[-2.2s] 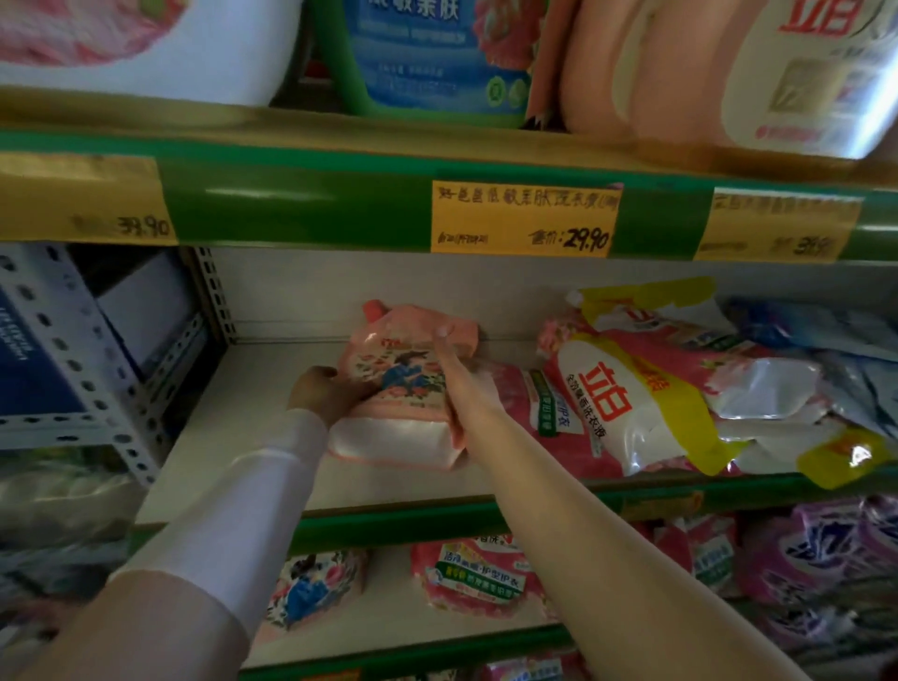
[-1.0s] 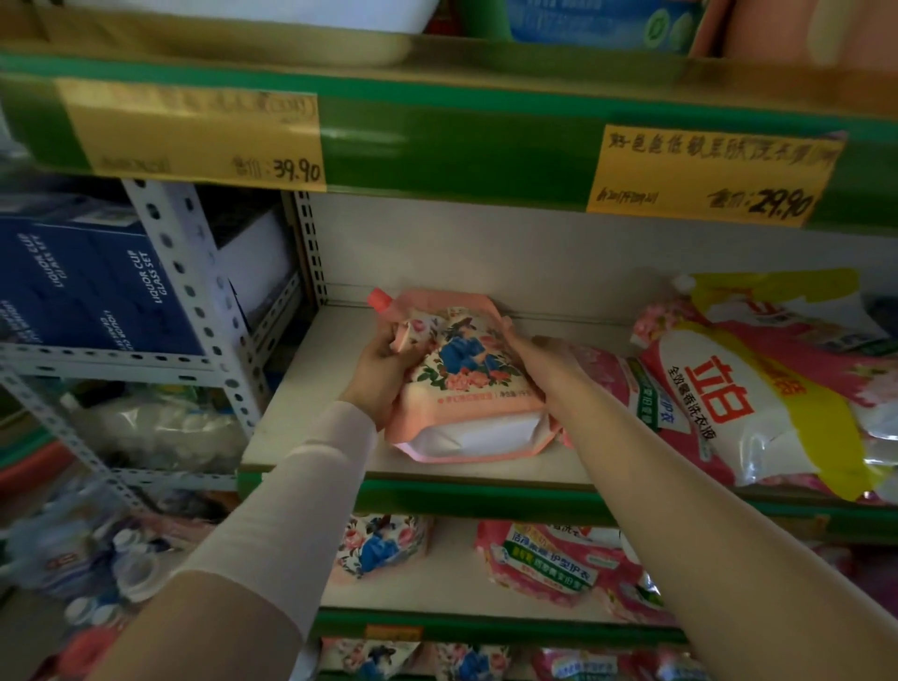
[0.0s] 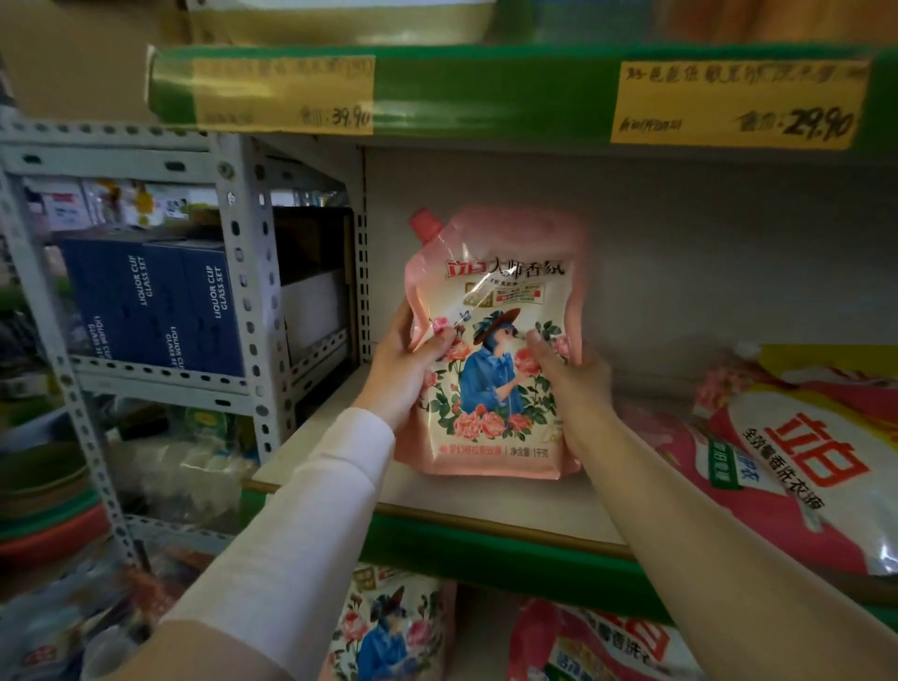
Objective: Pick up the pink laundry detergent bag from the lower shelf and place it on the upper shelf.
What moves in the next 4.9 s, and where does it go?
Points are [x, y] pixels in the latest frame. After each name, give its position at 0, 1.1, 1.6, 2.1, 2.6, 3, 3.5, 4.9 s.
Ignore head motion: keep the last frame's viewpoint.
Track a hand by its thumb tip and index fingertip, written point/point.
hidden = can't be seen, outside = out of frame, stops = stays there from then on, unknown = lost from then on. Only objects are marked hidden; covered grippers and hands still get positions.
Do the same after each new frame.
pink floral detergent pouch: [491, 348] [321, 438] outside outside hidden hidden hidden hidden
left hand: [456, 333]/[440, 300] [252, 428]/[242, 420] outside unknown
right hand: [523, 335]/[532, 345] [339, 398]/[379, 425] outside outside unknown

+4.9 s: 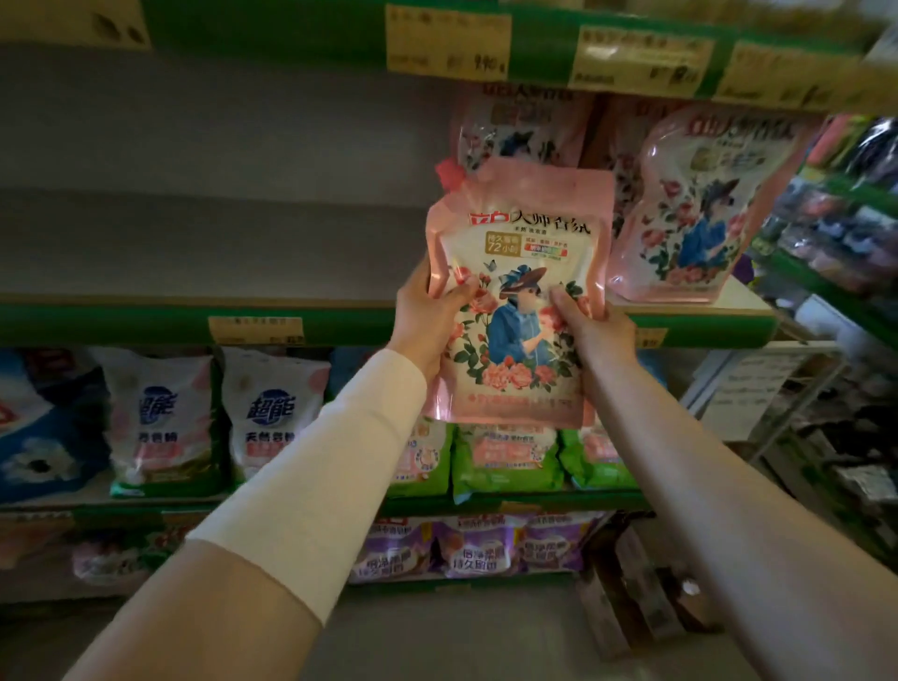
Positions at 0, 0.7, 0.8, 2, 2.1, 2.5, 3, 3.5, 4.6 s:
pink floral detergent pouch: [516, 295] [546, 195] [545, 194] [533, 193] [533, 192] [541, 193] stops
left hand: [477, 280]/[465, 256] [523, 169]/[511, 147] [517, 175]/[508, 152] [526, 210]/[493, 176] [526, 213]/[501, 184] [517, 204]/[494, 169] [514, 201]/[492, 174] [513, 202]/[494, 177] [664, 246]/[671, 214]
right hand: [546, 287]/[555, 303] [577, 170]/[596, 182] [576, 170]/[593, 181] [597, 180]/[568, 187] [599, 180]/[567, 188] [616, 189]/[600, 192] [627, 197]/[608, 202] [635, 206]/[625, 202] [759, 223]/[774, 227]

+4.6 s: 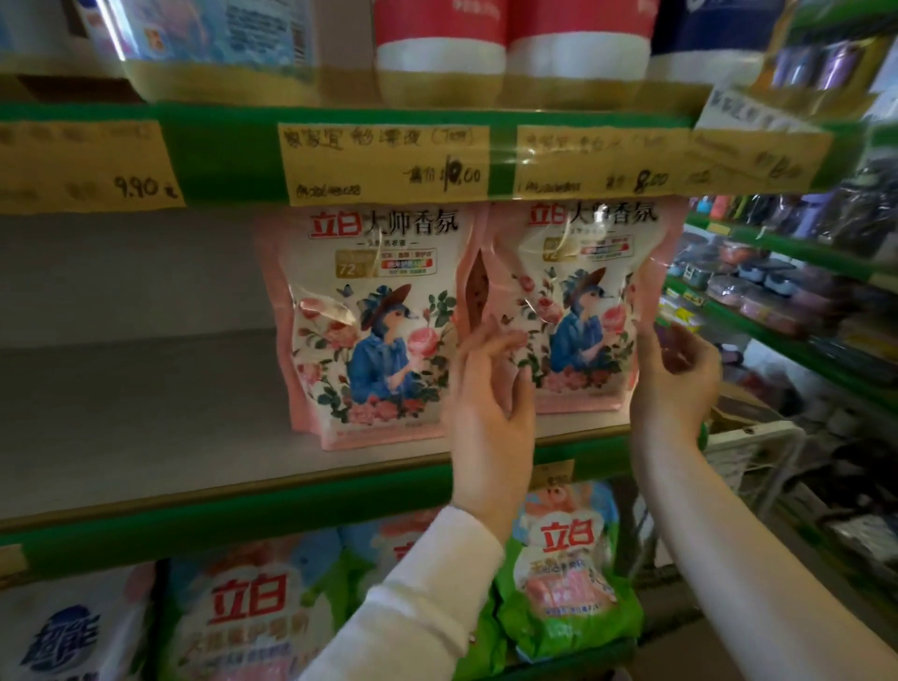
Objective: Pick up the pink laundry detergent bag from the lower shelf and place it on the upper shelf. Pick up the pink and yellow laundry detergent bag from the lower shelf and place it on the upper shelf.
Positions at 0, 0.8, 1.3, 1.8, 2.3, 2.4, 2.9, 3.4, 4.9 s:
left hand: [528, 369]/[523, 331] [557, 352]/[485, 325] [537, 362]/[501, 322] [403, 368]/[397, 359] [668, 640]/[654, 621] outside unknown
right hand: [646, 318]/[667, 319] [638, 322]/[646, 320] [681, 294]/[677, 301] [519, 347]/[520, 352] outside outside unknown

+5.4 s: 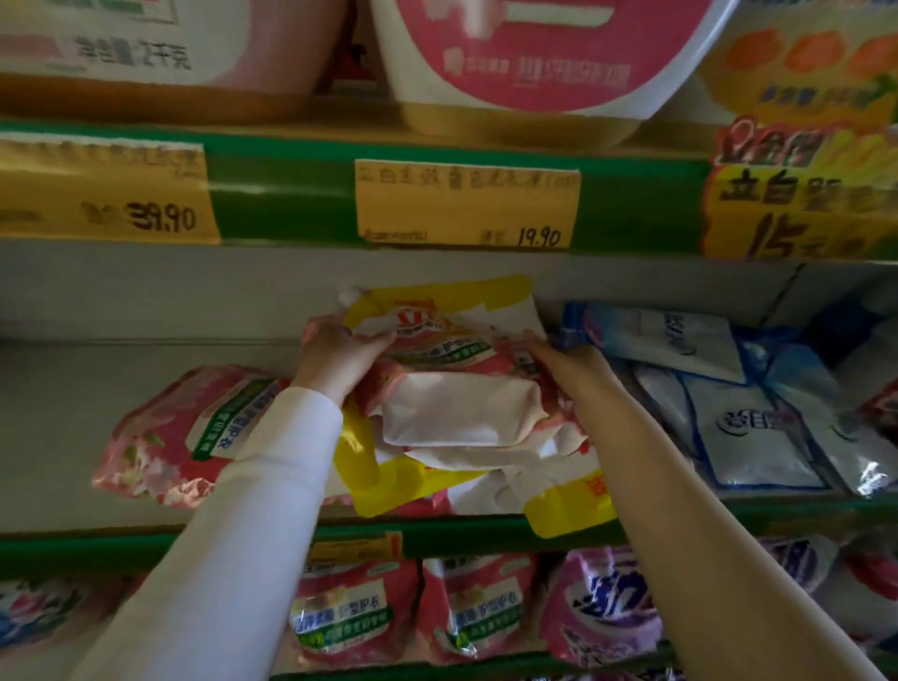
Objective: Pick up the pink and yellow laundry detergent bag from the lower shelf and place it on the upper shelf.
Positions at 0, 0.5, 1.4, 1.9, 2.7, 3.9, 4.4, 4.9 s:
pink and yellow detergent pouch: [446, 365] [448, 361] [440, 354] [435, 338] [266, 488] hidden hidden hidden
left hand: [398, 326]/[377, 335] [398, 340]/[384, 353] [391, 327]/[392, 308] [375, 305]/[373, 297] [141, 492]/[143, 481] unknown
right hand: [521, 333]/[531, 344] [472, 320]/[479, 339] [469, 331]/[463, 334] [476, 302]/[477, 303] [314, 445]/[317, 445] unknown

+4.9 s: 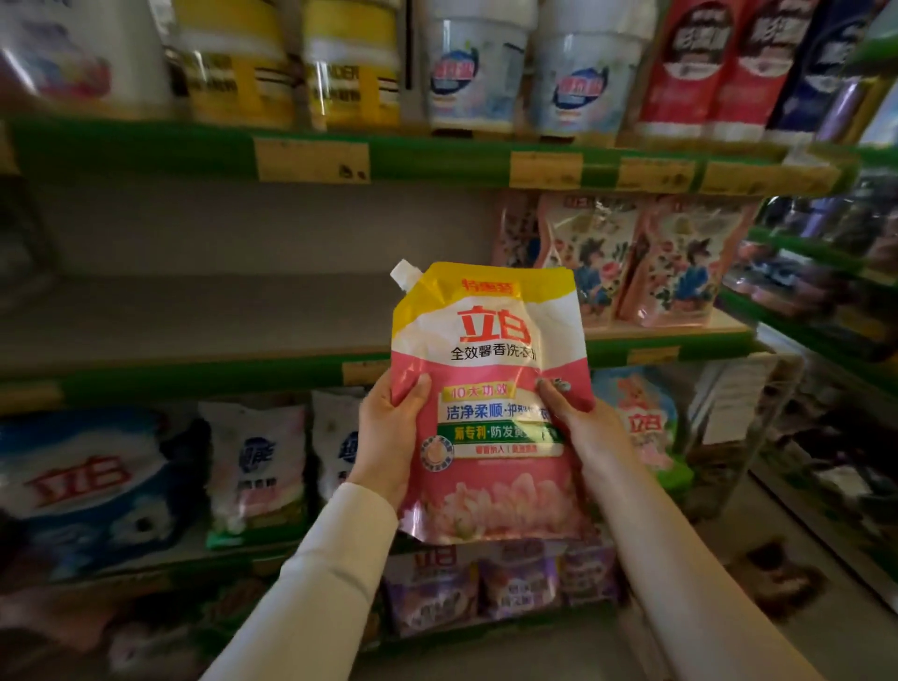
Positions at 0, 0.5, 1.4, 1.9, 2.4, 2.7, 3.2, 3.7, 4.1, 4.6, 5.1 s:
pink and yellow detergent pouch: [491, 403] [455, 291] [440, 222] [439, 212] [437, 210] [435, 213] [434, 216] [431, 234] [437, 238] stops
left hand: [431, 372]/[437, 362] [404, 250]/[406, 242] [403, 221]/[408, 212] [403, 217]/[409, 205] [404, 212]/[409, 209] [399, 209]/[405, 207] [398, 211]/[402, 210] [389, 213]/[359, 227] [424, 228]/[426, 237] [496, 324]/[494, 325] [676, 542]/[673, 535]
right hand: [534, 378]/[535, 388] [479, 251]/[487, 265] [456, 215]/[461, 216] [459, 209]/[464, 211] [458, 206]/[468, 213] [470, 204]/[471, 212] unknown

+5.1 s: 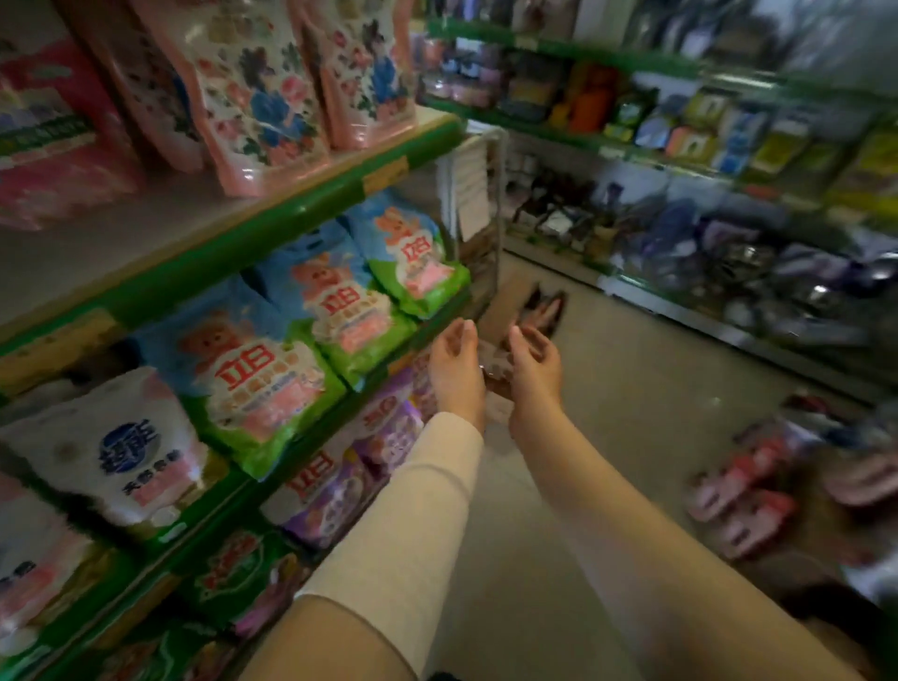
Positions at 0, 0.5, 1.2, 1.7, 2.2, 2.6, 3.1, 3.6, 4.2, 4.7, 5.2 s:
left hand: [469, 326]/[467, 322] [715, 467]/[708, 462] outside unknown
right hand: [506, 331]/[514, 327] [779, 531]/[782, 531] unknown

